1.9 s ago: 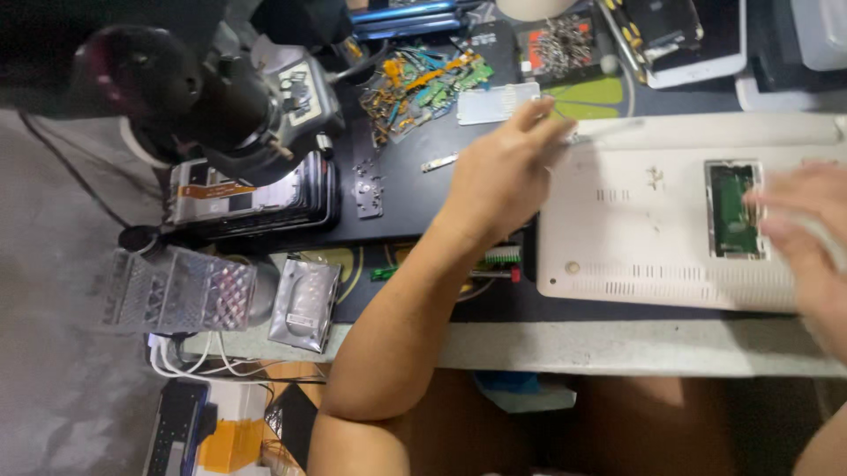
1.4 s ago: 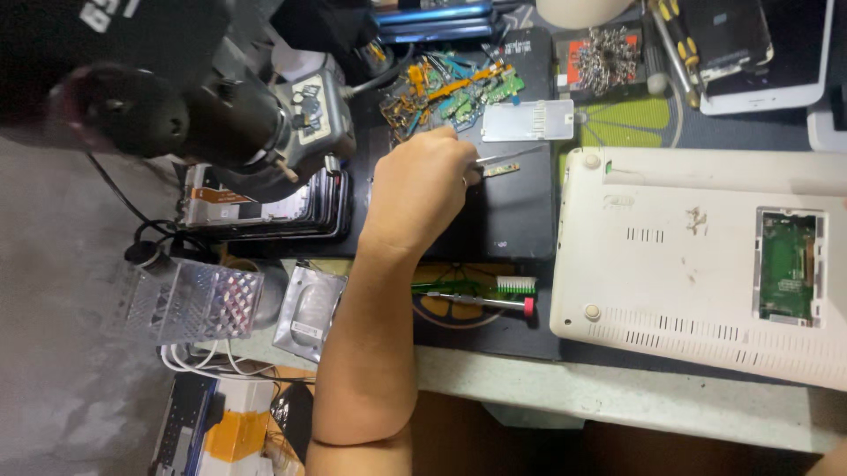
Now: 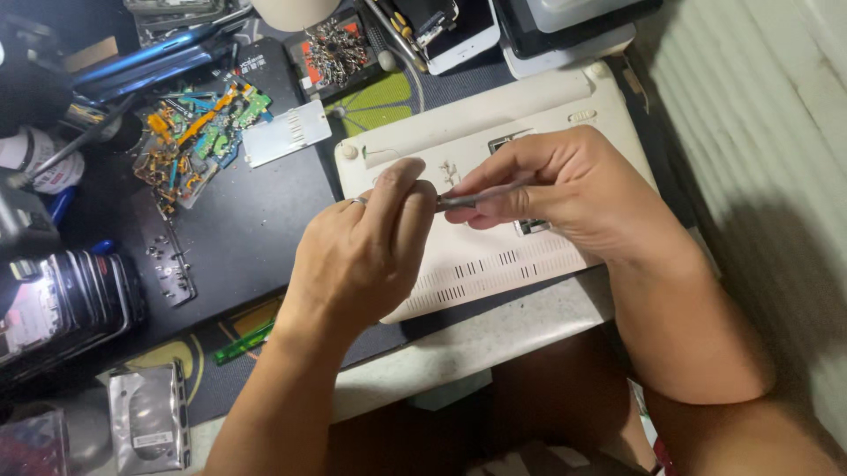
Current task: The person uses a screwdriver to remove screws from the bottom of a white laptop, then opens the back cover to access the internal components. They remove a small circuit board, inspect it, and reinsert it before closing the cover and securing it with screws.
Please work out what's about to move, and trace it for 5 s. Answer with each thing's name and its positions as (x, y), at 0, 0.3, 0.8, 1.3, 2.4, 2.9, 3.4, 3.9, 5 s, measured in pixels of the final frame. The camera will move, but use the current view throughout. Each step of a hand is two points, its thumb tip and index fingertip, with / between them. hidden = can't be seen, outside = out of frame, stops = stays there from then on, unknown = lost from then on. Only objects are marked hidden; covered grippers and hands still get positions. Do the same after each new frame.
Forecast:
metal tweezers: (457, 201) (478, 280) (350, 215) (303, 229) (351, 243) (374, 248) (382, 254) (387, 257) (404, 279)
narrow green circuit board: (457, 202) (464, 208) (494, 166) (542, 163) (547, 174) (540, 171) (549, 179) (537, 179) (540, 199)
left hand: (416, 210)/(416, 199) (438, 230)/(440, 219) (403, 196)/(402, 193) (380, 201)/(370, 197) (403, 209)/(396, 202) (407, 212)/(406, 207) (406, 220)/(412, 209) (412, 223)/(417, 212) (409, 242)/(426, 231)
right hand: (486, 203)/(466, 185) (499, 213)/(479, 197) (553, 195)/(533, 180) (581, 213)/(568, 187) (564, 223)/(574, 202) (558, 227)/(576, 212) (568, 230)/(588, 218) (551, 230)/(574, 216) (537, 231)/(552, 243)

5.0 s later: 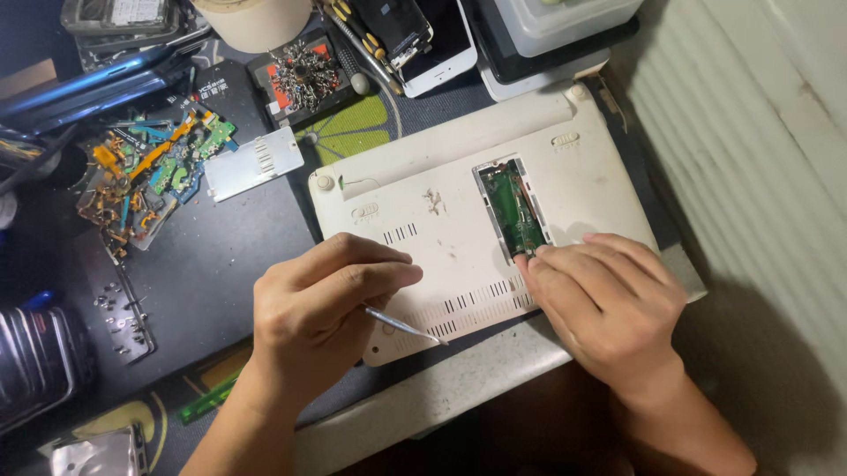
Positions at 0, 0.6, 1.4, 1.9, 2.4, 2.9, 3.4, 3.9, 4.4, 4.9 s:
metal tweezers: (390, 320) (412, 319) (424, 312) (417, 292) (370, 254) (197, 182) (231, 183) (219, 205) (249, 210) (251, 209)
narrow green circuit board: (527, 225) (523, 208) (515, 217) (512, 208) (514, 207) (525, 194) (508, 204) (508, 204) (508, 204) (512, 213)
left hand: (393, 279)/(411, 267) (396, 280)/(420, 269) (387, 288)/(420, 272) (382, 274)/(410, 260) (346, 252)/(371, 230) (226, 215)/(206, 193) (191, 229)/(204, 212) (205, 234)/(202, 214) (233, 227)/(233, 211) (237, 225)/(235, 213)
right hand: (524, 257)/(542, 269) (509, 237)/(528, 250) (544, 212)/(515, 189) (558, 178)/(541, 146) (527, 190)/(537, 171) (541, 164)/(533, 141) (549, 130)/(531, 129) (534, 130)/(523, 107) (526, 170)/(516, 145) (525, 214)/(510, 195)

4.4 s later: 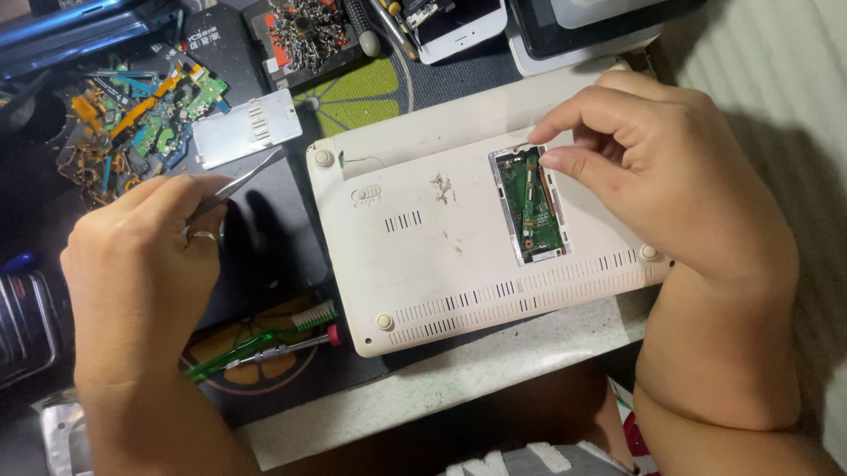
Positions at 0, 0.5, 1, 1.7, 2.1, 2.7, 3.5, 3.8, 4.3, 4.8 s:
metal tweezers: (238, 182) (241, 181) (245, 175) (261, 156) (264, 157) (256, 156) (48, 154) (96, 161) (110, 139) (123, 137)
narrow green circuit board: (529, 205) (528, 211) (529, 225) (560, 202) (558, 215) (536, 203) (341, 210) (351, 220) (350, 228) (351, 228)
left hand: (221, 200)/(221, 183) (226, 198)/(224, 185) (213, 191)/(225, 182) (208, 180)/(231, 173) (209, 180)/(232, 170) (206, 179)/(227, 169) (89, 154)/(150, 162) (147, 138)/(158, 150) (188, 146)/(133, 111) (196, 145)/(144, 110)
right hand: (549, 161)/(541, 131) (541, 209)/(528, 186) (559, 211)/(538, 206) (580, 182)/(563, 185) (591, 194)/(566, 200) (558, 201)/(526, 181) (365, 200)/(338, 171) (363, 212)/(340, 181) stops

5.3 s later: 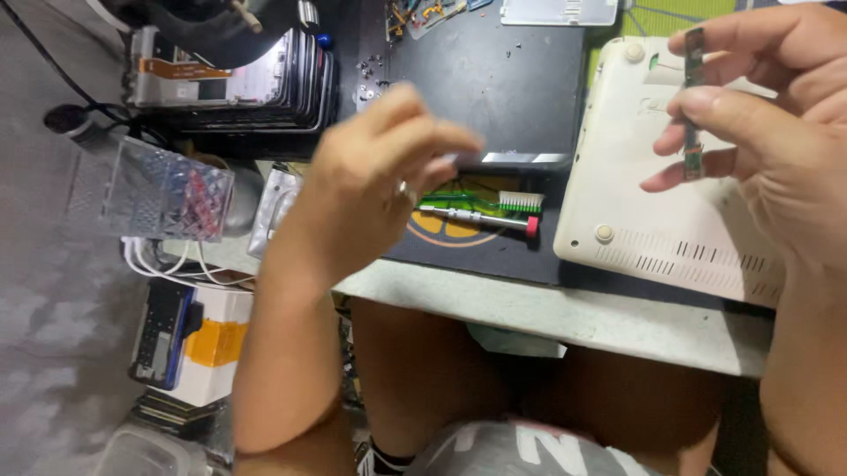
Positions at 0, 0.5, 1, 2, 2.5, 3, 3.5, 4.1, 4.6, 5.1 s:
narrow green circuit board: (693, 106) (676, 103) (670, 109) (648, 130) (639, 131) (636, 131) (636, 133) (632, 134) (625, 141) (620, 147)
red-capped screwdriver: (479, 218) (487, 217) (494, 190) outside outside outside outside (573, 27) (594, 53) (613, 46)
left hand: (444, 160)/(459, 148) (455, 226)/(470, 200) (465, 203)/(471, 187) outside outside (577, 41)/outside (577, 38)/outside (593, 61)/outside (610, 70)/outside (616, 63)/outside
right hand: (694, 93)/(689, 51) (671, 96)/(667, 48) (663, 103)/(653, 54) (643, 124)/(634, 83) (634, 123)/(620, 77) (632, 120)/(614, 76) (634, 120)/(615, 77) (631, 125)/(613, 81) (626, 125)/(608, 80) (622, 129)/(604, 91)

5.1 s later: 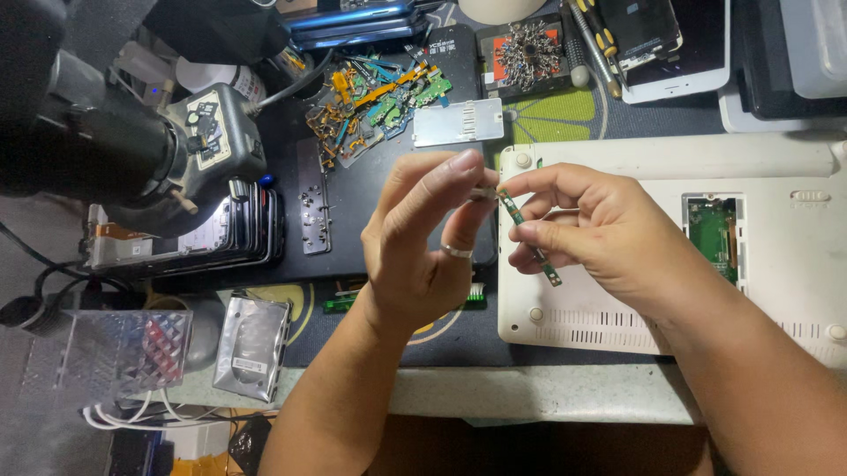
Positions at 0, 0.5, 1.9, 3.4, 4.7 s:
red-capped screwdriver: (479, 193) (492, 191) (463, 182) (483, 187) (389, 133)
left hand: (492, 195)/(471, 160) (504, 213)/(482, 166) (485, 194)/(451, 145) (498, 198)/(471, 150) (411, 139)/(352, 85)

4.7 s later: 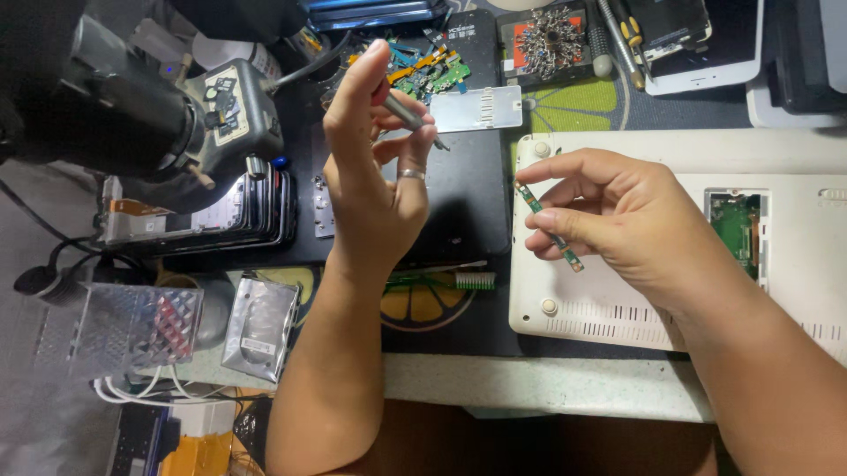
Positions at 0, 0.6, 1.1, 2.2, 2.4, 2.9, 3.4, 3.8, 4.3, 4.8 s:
narrow green circuit board: (549, 226) (550, 223) (550, 213) (552, 198) (554, 193) (555, 190) (554, 190) (554, 190) (552, 189) (549, 183)
red-capped screwdriver: (408, 115) (421, 108) (424, 122) (482, 156) (481, 159) (496, 164) (498, 164) (498, 164) (496, 162) (486, 155)
left hand: (429, 122)/(373, 62) (437, 114)/(400, 58) (437, 132)/(349, 52) (497, 166)/(431, 70) (494, 168)/(435, 73) (509, 176)/(454, 76) (512, 176)/(457, 77) (514, 175)/(455, 76) (515, 174)/(453, 76) (516, 176)/(447, 81)
right hand: (537, 216)/(521, 179) (540, 214)/(525, 190) (544, 205)/(538, 166) (555, 197)/(532, 172) (557, 193)/(537, 166) (560, 192)/(538, 163) (559, 191)/(538, 161) (559, 192)/(537, 163) (558, 190)/(536, 162) (555, 226)/(536, 157)

